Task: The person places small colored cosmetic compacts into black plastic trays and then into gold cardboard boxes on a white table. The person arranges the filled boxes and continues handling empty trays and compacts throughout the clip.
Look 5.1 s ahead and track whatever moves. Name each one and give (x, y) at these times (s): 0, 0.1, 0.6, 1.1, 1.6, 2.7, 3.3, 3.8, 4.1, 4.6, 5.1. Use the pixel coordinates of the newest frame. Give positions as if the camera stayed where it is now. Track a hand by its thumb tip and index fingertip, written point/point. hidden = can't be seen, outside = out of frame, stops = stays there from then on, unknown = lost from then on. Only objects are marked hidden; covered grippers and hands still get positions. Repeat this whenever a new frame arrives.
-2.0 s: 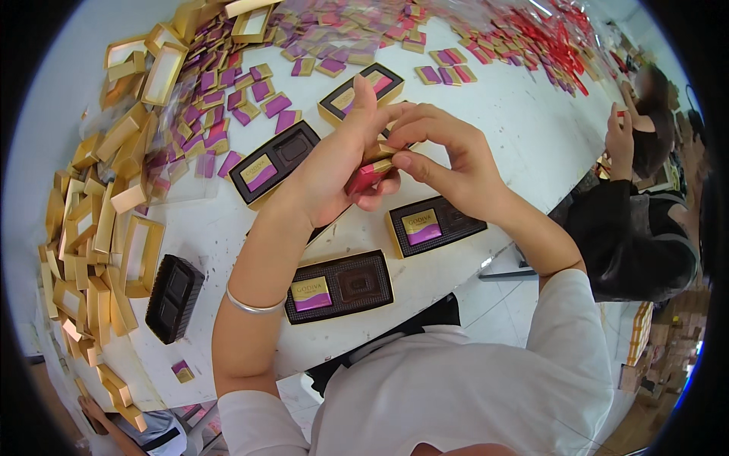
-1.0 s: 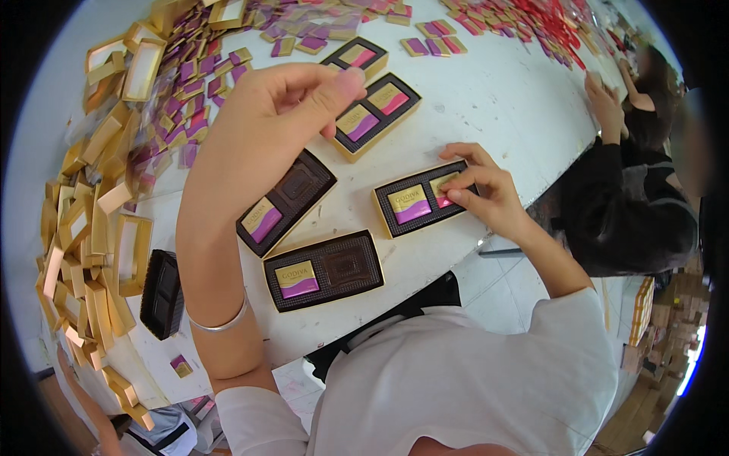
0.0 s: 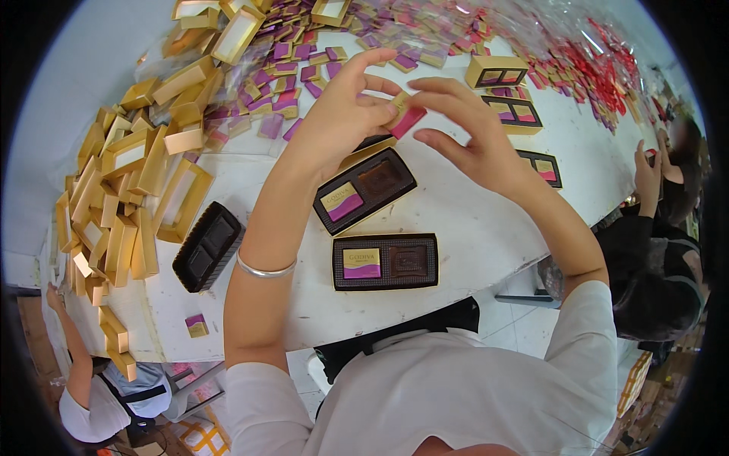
gold box with black tray: (498, 72) (498, 72) (498, 72) (493, 69) (574, 109) (576, 117) stops
gold box with black tray: (367, 148) (367, 148) (351, 138) stops
pink and gold compact: (404, 115) (392, 118) (363, 127) stops
pink and gold compact: hidden hidden hidden hidden hidden hidden (344, 96) (399, 118) (403, 103) (404, 106) (377, 179)
pink and gold compact: hidden hidden hidden hidden hidden (501, 49) (446, 73) (342, 121) (330, 124) (305, 129) hidden
left hand: (397, 101)/(394, 59) (391, 102)/(386, 59) (352, 137)/(344, 114) (354, 124)/(340, 104) (351, 114)/(339, 92) (327, 312)/(408, 275) (350, 73)/(368, 76) (396, 112)/(387, 124) (403, 105)/(390, 131) (382, 101)/(365, 115) (354, 231)/(333, 176)
right hand: (423, 139)/(411, 96) (408, 137)/(393, 106) (376, 138)/(366, 127) (499, 55)/(486, 34) (567, 95)/(562, 81) (507, 55)/(508, 52) (432, 76)/(449, 73) (407, 102)/(397, 91) (412, 110)/(396, 82) (409, 133)/(393, 99) (392, 190)/(378, 182)

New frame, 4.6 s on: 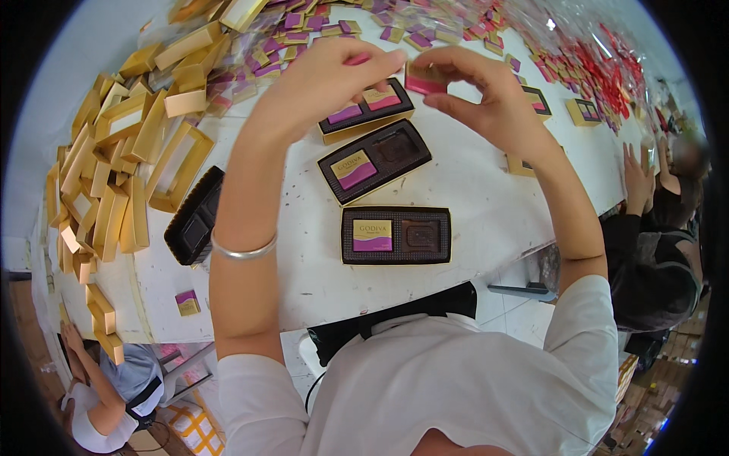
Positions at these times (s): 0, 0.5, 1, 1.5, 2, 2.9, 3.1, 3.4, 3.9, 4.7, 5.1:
gold box with black tray: (535, 103) (535, 103) (535, 103) (535, 103) (535, 103) (535, 103) (535, 103) (535, 103) (535, 103) (535, 103) (558, 88)
gold box with black tray: (364, 109) (364, 109) (364, 109) (364, 109) (364, 109) (364, 109) (364, 109) (364, 109) (364, 109) (364, 109) (519, 87)
gold box with black tray: (375, 162) (373, 160) (376, 161) (375, 161) (382, 162) (400, 150) (400, 150) (400, 150) (400, 150) (400, 150) (546, 120)
gold box with black tray: (396, 235) (396, 235) (396, 235) (396, 235) (396, 235) (396, 235) (396, 235) (396, 235) (396, 235) (396, 235) (553, 163)
pink and gold compact: (426, 78) (389, 151) (395, 152) (394, 152) (421, 140) (421, 140) (421, 140) (421, 140) (421, 140) (421, 140) hidden
pink and gold compact: (358, 59) hidden hidden hidden hidden (364, 141) (394, 175) (418, 202) (430, 241) (434, 220) hidden
left hand: (404, 69)/(384, 85) (363, 203)/(343, 146) (357, 204)/(344, 148) (358, 203)/(347, 146) (359, 202)/(350, 144) (354, 95)/(392, 109) (351, 102)/(425, 131) (418, 150)/(436, 150) (381, 257)/(378, 190) (414, 201)/(392, 127) (563, 145)/(541, 102)
right hand: (428, 105)/(415, 70) (403, 164)/(390, 154) (421, 165)/(408, 148) (407, 162)/(403, 141) (431, 153)/(406, 130) (463, 157)/(471, 116) (409, 211)/(406, 165) (431, 214)/(427, 180) (446, 259)/(432, 233) (465, 164)/(481, 111) (573, 110)/(569, 97)

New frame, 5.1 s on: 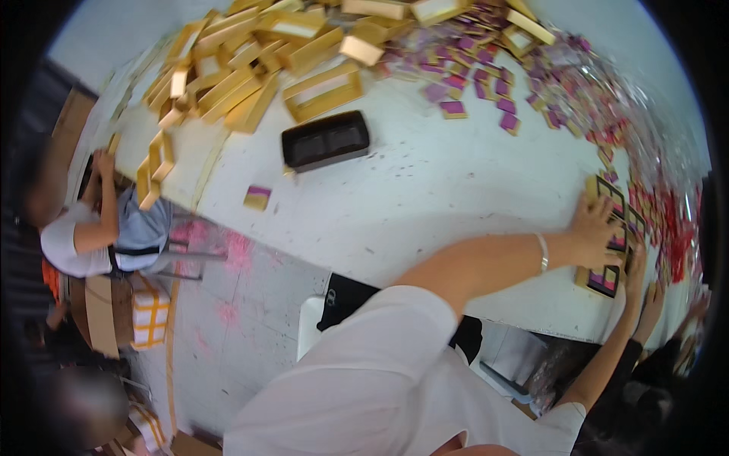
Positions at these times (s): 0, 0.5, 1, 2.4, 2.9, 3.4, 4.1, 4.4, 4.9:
gold box with black tray: (606, 198) (643, 224) stops
empty gold cardboard box: (323, 92) (323, 92) (338, 91) (226, 179) (226, 179) (234, 187) (369, 218) (454, 156) (499, 143)
gold cardboard box: hidden hidden hidden (561, 201) (566, 185) stops
gold cardboard box: hidden hidden hidden (539, 226) (541, 200) stops
empty gold cardboard box: hidden hidden hidden hidden hidden hidden outside (591, 172) (515, 186)
empty gold cardboard box: hidden hidden hidden hidden hidden hidden hidden (620, 136) (559, 104)
gold cardboard box: hidden hidden hidden hidden hidden hidden hidden (621, 122) (565, 99)
left hand: (614, 264)/(616, 222) (309, 162)/(300, 114) (325, 91)/(329, 71) (510, 240)/(513, 224) (359, 151)/(357, 93) (240, 216)/(224, 189) (334, 254)/(347, 200) (420, 175)/(448, 136) (522, 229)/(551, 159)
right hand: (636, 245)/(639, 233) (535, 176)/(538, 143) (346, 61)/(353, 41) (562, 236)/(567, 221) (544, 216)/(563, 168) (331, 26)/(355, 23) outside (624, 131)/(619, 131) (586, 163)/(583, 164)

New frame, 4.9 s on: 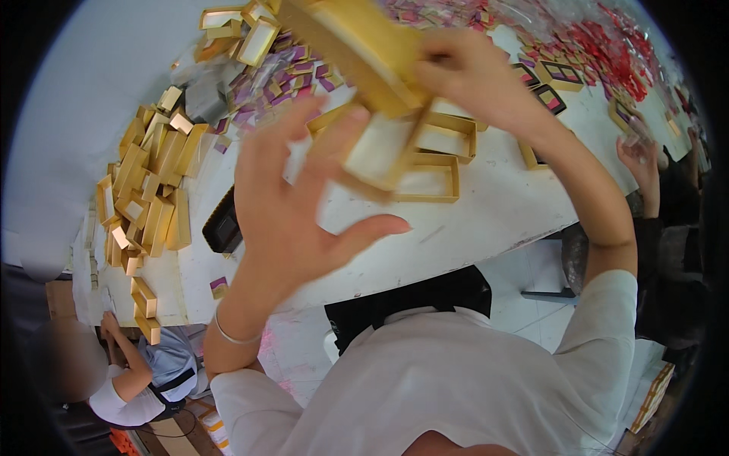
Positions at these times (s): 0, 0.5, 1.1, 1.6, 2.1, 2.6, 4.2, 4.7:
empty gold cardboard box: (378, 148) (323, 202) (375, 161) (375, 161) (376, 164) (382, 164) (366, 162) (366, 162)
empty gold cardboard box: (353, 51) (428, 40) (378, 198) (354, 220) stops
gold cardboard box: (362, 40) (432, 32) (414, 298) (468, 253) (420, 120) (430, 138) (457, 155) (457, 155)
black plastic tray: hidden hidden hidden hidden hidden hidden (372, 61) (417, 66)
left hand: (380, 189)/(346, 117) (316, 241)/(309, 231) (279, 167)/(288, 158) (375, 212)/(358, 149) (391, 190)/(376, 134) (395, 181)/(378, 131) (333, 27)/(363, 43) (409, 71)/(390, 63)
right hand: (424, 74)/(433, 75) (463, 52)/(469, 54) (446, 222)/(458, 217) (504, 218)/(504, 212) (452, 127)/(438, 110) (469, 134)/(464, 125) (420, 87)/(394, 54) (435, 82)/(427, 64)

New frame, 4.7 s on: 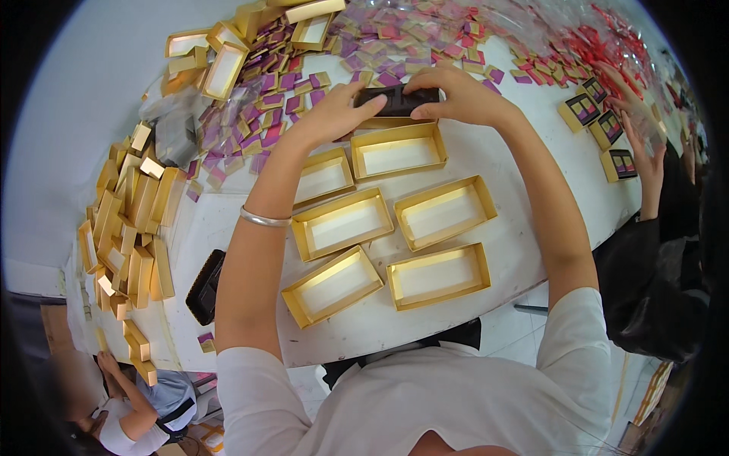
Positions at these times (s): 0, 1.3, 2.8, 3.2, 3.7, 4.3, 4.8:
black plastic tray: hidden hidden hidden hidden (209, 280) (240, 175) (362, 69)
left hand: (388, 102)/(367, 90) (359, 102)/(365, 97) (303, 62)/(305, 46) (170, 286)/(159, 257) (204, 314)/(200, 310) (211, 208)/(210, 198) (355, 83)/(341, 80)
right hand: (418, 114)/(408, 92) (430, 108)/(412, 92) (399, 67)/(395, 39) (321, 117)/(332, 95) (353, 81)/(344, 58) (406, 67)/(406, 62) (398, 85)/(402, 85)

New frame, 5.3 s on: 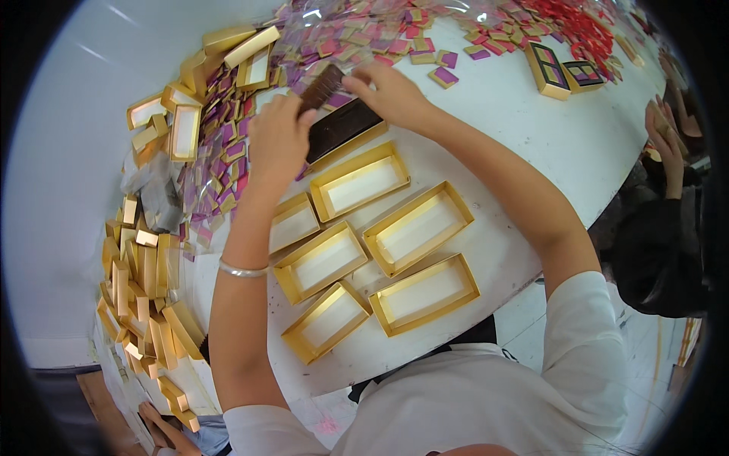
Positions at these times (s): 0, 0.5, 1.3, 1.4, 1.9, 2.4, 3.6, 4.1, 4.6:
black plastic tray: (320, 89) (359, 151) (352, 189) (349, 188) (365, 181) stops
black plastic tray: hidden hidden hidden hidden hidden (227, 344) (441, 214) (423, 225) (419, 230)
stack of black plastic trays: (219, 345) (219, 345) (219, 345) (219, 345) (219, 345) (230, 343) (230, 322) stops
left hand: (311, 114)/(299, 107) (307, 147)/(306, 131) (333, 220)/(332, 164) (327, 221)/(331, 166) (341, 212)/(324, 162) (241, 370)/(234, 361) (371, 216)/(360, 208) (398, 274)/(388, 211) (383, 274)/(390, 214)
right hand: (347, 86)/(353, 76) (395, 162)/(365, 126) (399, 174)/(389, 169) (402, 181)/(400, 171) (404, 169)/(404, 163) (416, 128)/(420, 129) (491, 215)/(469, 192) (467, 219)/(444, 209) (473, 225)/(450, 212)

